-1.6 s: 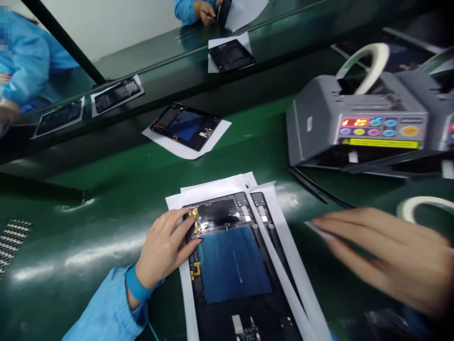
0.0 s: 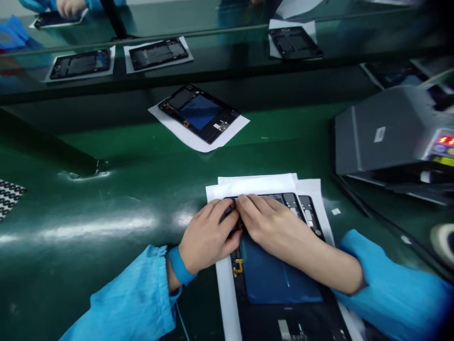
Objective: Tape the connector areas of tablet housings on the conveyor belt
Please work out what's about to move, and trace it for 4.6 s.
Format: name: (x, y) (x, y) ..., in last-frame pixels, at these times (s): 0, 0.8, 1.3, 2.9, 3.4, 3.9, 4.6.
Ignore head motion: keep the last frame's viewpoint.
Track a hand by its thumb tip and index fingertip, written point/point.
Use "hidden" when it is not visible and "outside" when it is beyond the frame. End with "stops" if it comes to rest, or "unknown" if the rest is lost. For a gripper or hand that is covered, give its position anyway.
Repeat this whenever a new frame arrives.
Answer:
stack of black tablet housings on white sheets: (279, 278) (284, 270) (246, 289) (114, 219) stops
black tablet housing on white sheet: (199, 113) (199, 113) (199, 113) (273, 211) (266, 229) (272, 233) (284, 240)
small piece of white tape: (237, 203) (258, 197) hidden hidden hidden hidden hidden
small piece of white tape: (444, 168) (444, 168) (444, 168) (444, 168) (444, 168) (451, 167) (309, 190)
left hand: (237, 228)/(239, 214) (277, 265)/(260, 223) (231, 276)/(229, 259) unknown
right hand: (250, 212)/(239, 203) (319, 242)/(327, 245) (336, 260)/(325, 251) (308, 273)/(289, 274) outside (452, 178)/(451, 179) (318, 191)/(310, 188)

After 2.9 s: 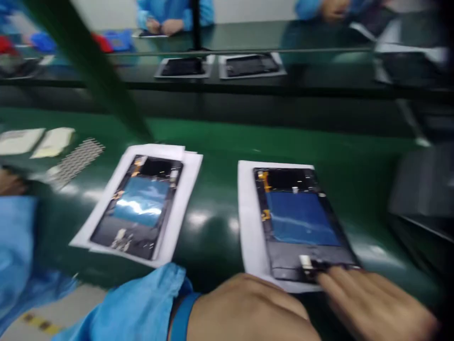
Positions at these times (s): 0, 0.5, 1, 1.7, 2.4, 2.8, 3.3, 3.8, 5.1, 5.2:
black tablet housing on white sheet: (302, 223) (305, 240) (305, 245) (305, 251) stops
small piece of white tape: outside outside outside (352, 209) (344, 215) (344, 221) (346, 227) (347, 225) (347, 204) (345, 204)
right hand: (328, 284)/(306, 280) outside outside (361, 213)/(353, 208) (350, 218)/(340, 211) (349, 224)/(339, 212) (349, 229)/(338, 210) (349, 228)/(338, 214) (348, 207)/(344, 205) (348, 207)/(343, 206)

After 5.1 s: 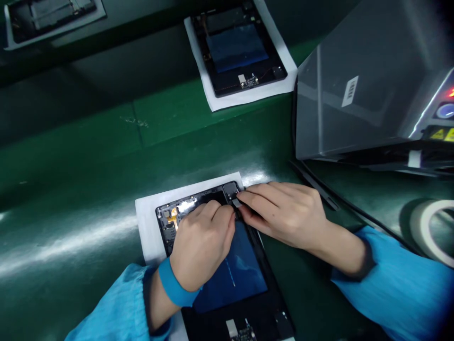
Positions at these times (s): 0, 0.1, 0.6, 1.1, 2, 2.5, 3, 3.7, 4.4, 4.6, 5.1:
small piece of white tape: (237, 203) (235, 204) (232, 211) (243, 208) (242, 212) hidden hidden hidden hidden hidden hidden
small piece of white tape: (415, 158) (415, 158) (415, 158) (415, 158) (398, 242) (178, 221) (173, 214) (174, 216) (173, 217) stops
left hand: (231, 214)/(231, 217) (231, 214)/(231, 217) (230, 220)/(228, 225) (230, 210)/(229, 212) (214, 250)/(214, 236) (177, 256)/(175, 230) (176, 256)/(174, 227) (176, 256)/(174, 227) (177, 257)/(174, 228) (175, 256)/(173, 228) (173, 254)/(173, 227)
right hand: (244, 202)/(240, 198) (243, 202)/(240, 199) (240, 214)/(238, 211) (255, 240)/(250, 212) (437, 266)/(446, 273) (183, 228)/(179, 220) (172, 220)/(169, 215) (171, 220)/(171, 218) stops

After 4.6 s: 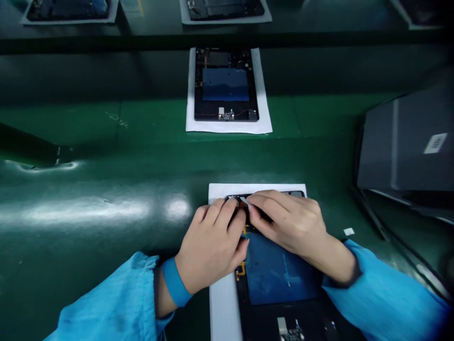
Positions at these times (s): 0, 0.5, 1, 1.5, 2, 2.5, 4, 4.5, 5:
small piece of white tape: (245, 202) (244, 201) (245, 201) (245, 201) (245, 200) (243, 200) hidden hidden (262, 205)
left hand: (246, 238)/(244, 212) (244, 236)/(243, 211) (244, 236)/(244, 211) (245, 236)/(244, 211) (245, 237)/(243, 211) (245, 237)/(243, 212) (248, 229)/(247, 203) (252, 227)/(251, 203) (238, 331)/(228, 264)
right hand: (252, 204)/(250, 203) (252, 203)/(249, 202) (253, 202)/(250, 202) (253, 203)/(249, 200) (253, 203)/(249, 202) (250, 204)/(248, 204) (295, 247)/(278, 234) (310, 248)/(290, 232) (312, 234)/(299, 215)

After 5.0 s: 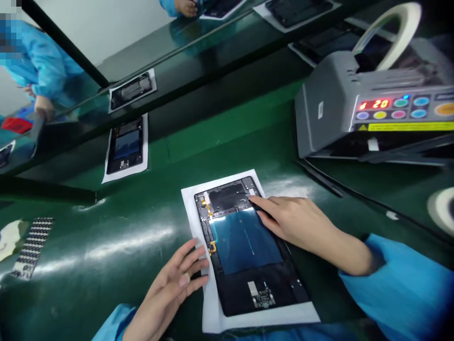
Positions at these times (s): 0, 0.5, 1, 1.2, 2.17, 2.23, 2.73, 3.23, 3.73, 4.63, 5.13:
black tablet housing on white sheet: (247, 244) (251, 248) (159, 261) (125, 263) (122, 261) (137, 224) stops
black tablet housing on white sheet: (126, 146) (126, 146) (126, 146) (126, 146) (198, 184) (214, 198) (235, 236) (237, 245) (241, 242) stops
small piece of white tape: (252, 192) (209, 203) (170, 213) (136, 217) (132, 219) (122, 224) hidden hidden hidden hidden hidden
small piece of white tape: (206, 197) (206, 202) (130, 225) (100, 234) (98, 230) (87, 233) hidden hidden hidden hidden hidden
small piece of white tape: (373, 144) (373, 144) (373, 144) (373, 144) (373, 144) (373, 144) (373, 144) (364, 157) (254, 197) stops
left hand: (183, 267)/(191, 240) (206, 242)/(204, 242) (121, 258)/(122, 260) (93, 264)/(94, 265) (80, 266)/(83, 263) (68, 274)/(69, 270) (253, 329)/(258, 304) (260, 316)/(256, 311) (245, 205)/(240, 205) (248, 197)/(249, 199) (250, 199)/(249, 204)
right hand: (262, 211)/(253, 198) (267, 214)/(256, 200) (246, 240)/(233, 229) (183, 215)/(178, 207) (209, 217)/(211, 219) (232, 239)/(229, 244) (336, 225)/(331, 216) (363, 168)/(364, 170) (261, 194)/(255, 191) stops

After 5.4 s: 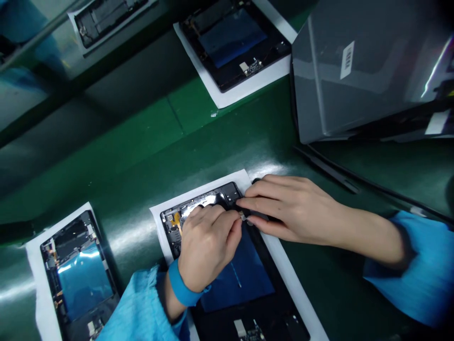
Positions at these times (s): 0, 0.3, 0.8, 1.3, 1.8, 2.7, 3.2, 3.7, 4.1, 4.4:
small piece of white tape: (243, 217) (245, 223) (242, 235) (247, 229) (241, 236) (248, 223) (253, 223) (251, 231) (252, 234) (255, 233)
left hand: (237, 218)/(237, 222) (236, 218)/(237, 222) (229, 217)/(228, 220) (228, 214)/(229, 214) (228, 217)/(229, 218) (232, 218)/(235, 220) (239, 217)/(242, 217) (238, 219)/(238, 221) stops
right hand: (251, 216)/(239, 207) (248, 222)/(236, 207) (249, 228)/(238, 213) (249, 227)/(237, 210) (250, 229)/(237, 214) (251, 220)/(241, 209) (251, 221)/(243, 208) (253, 225)/(242, 210) stops

